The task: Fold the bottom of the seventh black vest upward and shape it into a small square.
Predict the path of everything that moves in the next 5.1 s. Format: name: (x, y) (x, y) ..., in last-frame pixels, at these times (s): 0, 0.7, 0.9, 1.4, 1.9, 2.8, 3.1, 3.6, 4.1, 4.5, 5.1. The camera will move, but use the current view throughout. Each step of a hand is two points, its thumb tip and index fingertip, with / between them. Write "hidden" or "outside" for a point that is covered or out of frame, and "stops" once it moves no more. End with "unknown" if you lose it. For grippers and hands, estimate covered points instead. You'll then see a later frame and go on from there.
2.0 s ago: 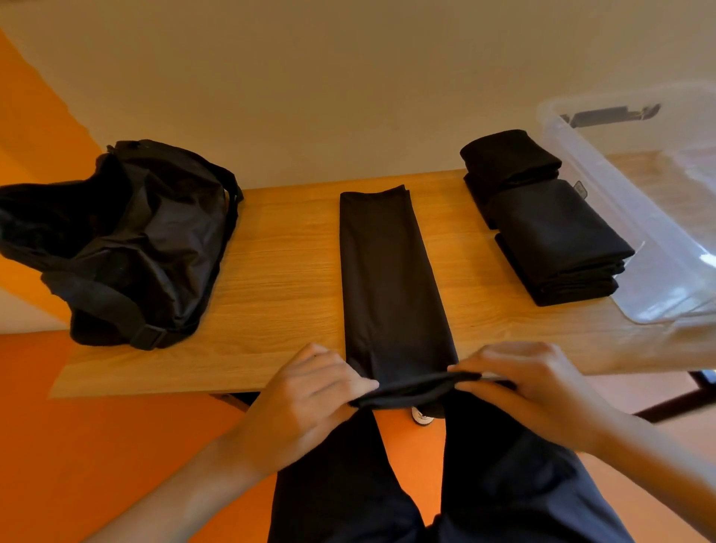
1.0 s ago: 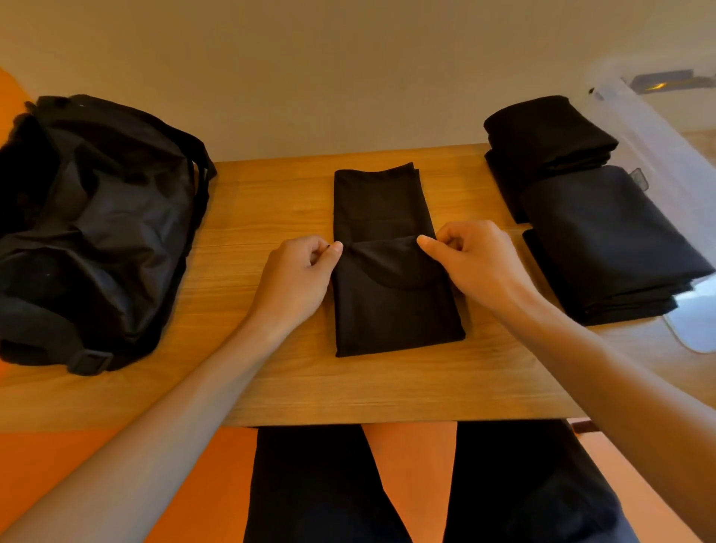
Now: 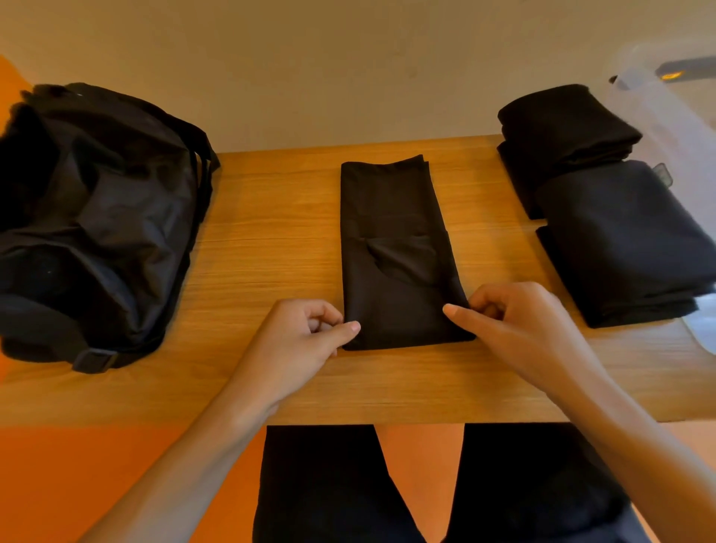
black vest: (399, 260) (401, 271) (399, 269) (394, 262) (405, 279) (404, 285) (404, 287) (404, 292) (400, 279) (404, 287) (402, 291)
left hand: (356, 319)/(348, 335) (358, 342)/(352, 360) (355, 344)/(345, 363) (396, 309)/(375, 249) (362, 152)/(347, 169) (358, 236)/(363, 209) (345, 247)/(365, 230) (388, 261)/(390, 216) (368, 311)/(345, 338) (358, 347)/(350, 361) (359, 339)/(343, 342)
right hand: (445, 306)/(464, 330) (458, 327)/(472, 352) (452, 330)/(465, 346) (415, 292)/(423, 237) (399, 160)/(426, 181) (430, 228)/(426, 213) (442, 251)/(425, 236) (395, 229)/(400, 190) (438, 304)/(464, 331) (454, 344)/(469, 366) (448, 336)/(471, 340)

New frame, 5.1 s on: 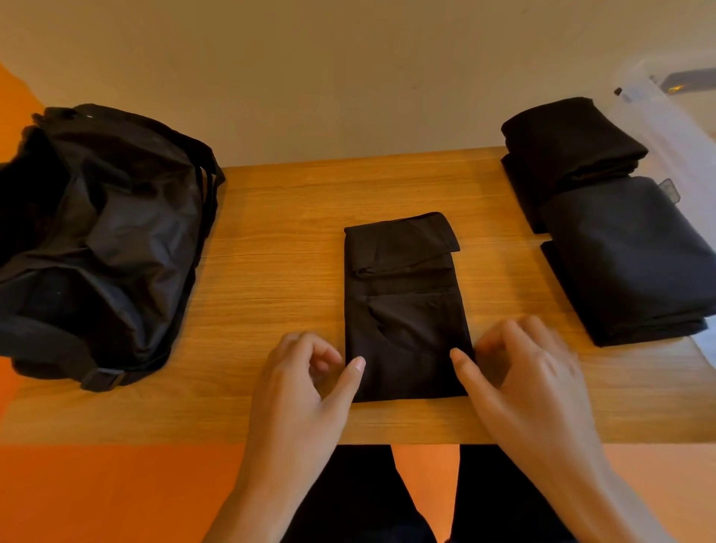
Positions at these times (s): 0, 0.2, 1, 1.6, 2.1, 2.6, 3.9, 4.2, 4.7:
left hand: (363, 359)/(346, 362) (364, 339)/(345, 316) (383, 272)/(379, 252) (362, 272)/(361, 257) (358, 267)/(365, 255) (362, 286)/(367, 274) (373, 285)/(362, 234) (385, 383)/(389, 324) (363, 400)/(368, 390)
right hand: (451, 356)/(475, 359) (437, 309)/(465, 284) (440, 256)/(437, 222) (434, 263)/(432, 253) (445, 260)/(439, 248) (436, 293)/(430, 281) (410, 271)/(418, 222) (439, 373)/(433, 313) (460, 398)/(448, 365)

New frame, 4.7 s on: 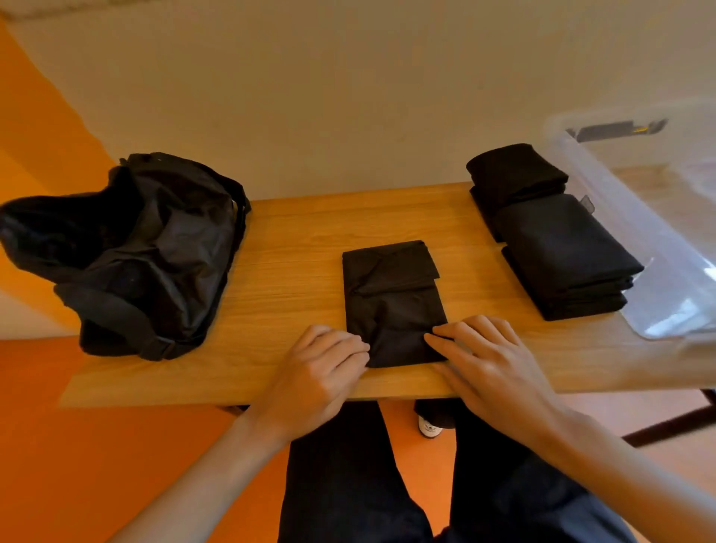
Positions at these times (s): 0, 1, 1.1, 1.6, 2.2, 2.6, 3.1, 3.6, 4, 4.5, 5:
black vest: (394, 305) (394, 303) (393, 298) (385, 298) (393, 292) (383, 296) (378, 294) (393, 308) (406, 289) (464, 281) (466, 273)
left hand: (362, 365)/(366, 359) (367, 312)/(364, 315) (363, 291)/(358, 295) (344, 282)/(336, 270) (391, 292)/(373, 254) (369, 304)/(348, 261) (379, 306)/(367, 261) (376, 297)/(368, 281) (389, 274)/(384, 260) (447, 244)/(449, 224) (472, 241)/(473, 221)
right hand: (439, 358)/(429, 337) (427, 293)/(420, 274) (417, 279)/(411, 248) (395, 264)/(402, 253) (405, 254)/(407, 249) (397, 285)/(401, 247) (382, 291)/(385, 251) (389, 288)/(394, 268) (421, 276)/(429, 265) (498, 278)/(507, 260) (471, 309)/(501, 259)

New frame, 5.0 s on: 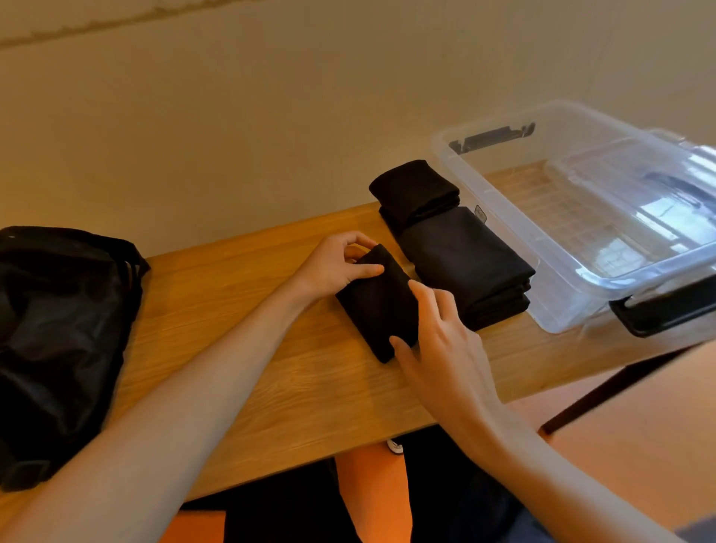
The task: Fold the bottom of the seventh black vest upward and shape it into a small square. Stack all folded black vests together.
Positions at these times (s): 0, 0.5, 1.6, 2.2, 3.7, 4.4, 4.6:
black vest: (378, 305) (390, 290) hidden hidden (342, 303) (388, 289) (390, 285)
black duffel bag: (58, 341) (58, 341) (51, 352) (94, 359) (69, 348) stops
left hand: (382, 267)/(381, 246) (380, 300)/(386, 276) outside (31, 408)/(4, 392) (279, 314)/(270, 280) (375, 273)/(338, 257) (380, 281)/(371, 276)
right hand: (390, 340)/(409, 284) (363, 351)/(379, 311) outside (14, 372)/(28, 364) (290, 279)/(307, 235) (380, 344)/(379, 305) (383, 346)/(379, 307)

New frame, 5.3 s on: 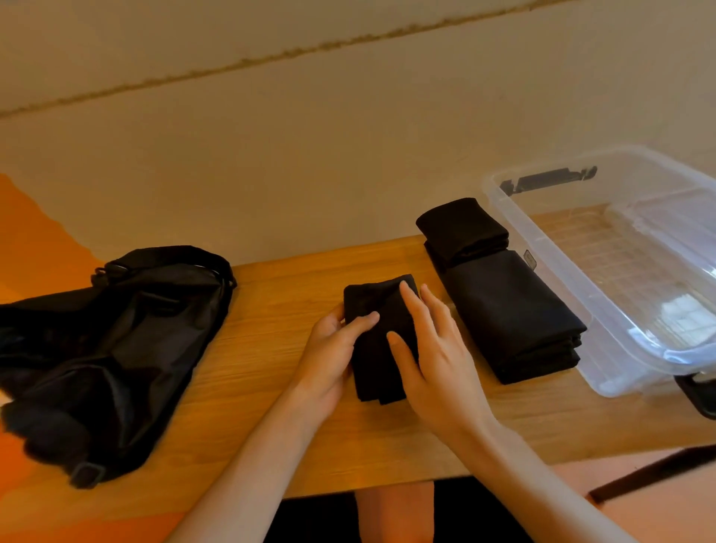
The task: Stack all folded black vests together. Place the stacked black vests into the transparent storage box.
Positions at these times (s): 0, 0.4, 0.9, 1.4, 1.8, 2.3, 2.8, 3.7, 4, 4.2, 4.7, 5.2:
black vest: (384, 336) (449, 294) (490, 283) (499, 280) (508, 286) (494, 283) (505, 280) (484, 282) (460, 230) (480, 162) (647, 139) (602, 190)
stack of folded black vests: (515, 313) (515, 313) (515, 313) (515, 313) (515, 313) (501, 340) (502, 309) (486, 281) (460, 207) (488, 114) (700, 87) (637, 164)
left hand: (377, 314)/(376, 296) (437, 276)/(429, 259) (469, 243)/(470, 269) (493, 258)/(470, 238) (493, 278)/(488, 249) (467, 282)/(460, 270) (504, 274)/(501, 269) (494, 284)/(494, 287) (460, 219)/(457, 234) (481, 146)/(481, 174) (663, 79)/(610, 150) (603, 139)/(577, 204)
right hand: (391, 334)/(402, 279) (462, 281)/(491, 234) (514, 281)/(525, 241) (512, 309)/(513, 280) (511, 337)/(526, 299) (506, 301)/(512, 276) (516, 305)/(526, 277) (510, 287)/(521, 259) (477, 205)/(504, 203) (509, 109)/(516, 153) (665, 101)/(657, 134) (624, 161)/(612, 181)

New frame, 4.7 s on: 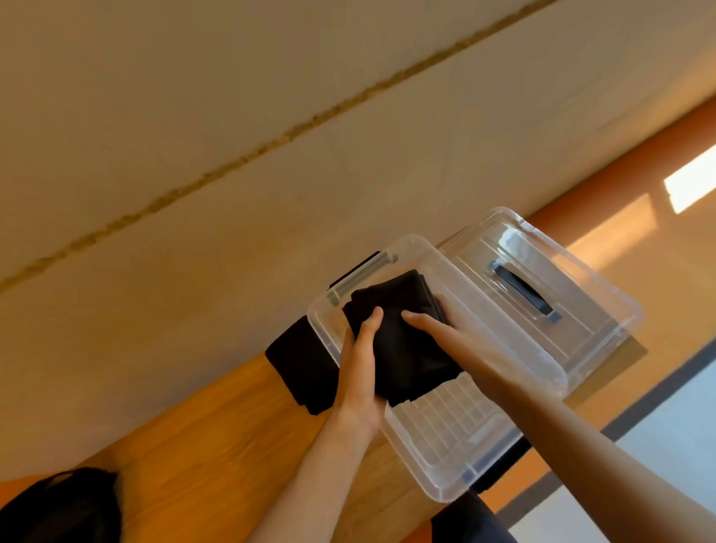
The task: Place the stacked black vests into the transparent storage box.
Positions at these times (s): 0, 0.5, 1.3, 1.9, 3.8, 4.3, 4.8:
black vest: (399, 333) (398, 305) (410, 281) (407, 279) (418, 275) (417, 277) (412, 284)
stack of folded black vests: (404, 358) (405, 321) (416, 306) (416, 319) (419, 316) stops
left hand: (391, 310)/(386, 313) (385, 273)/(391, 294) (384, 278)/(393, 278) (390, 288)/(393, 280) (396, 293)/(402, 279) (399, 283)/(389, 274) (402, 301)/(380, 276)
right hand: (402, 308)/(413, 296) (407, 280)/(407, 279) (425, 279)/(432, 253) (401, 264)/(414, 268) (402, 289)/(400, 262) (405, 280)/(404, 254) (416, 282)/(415, 251)

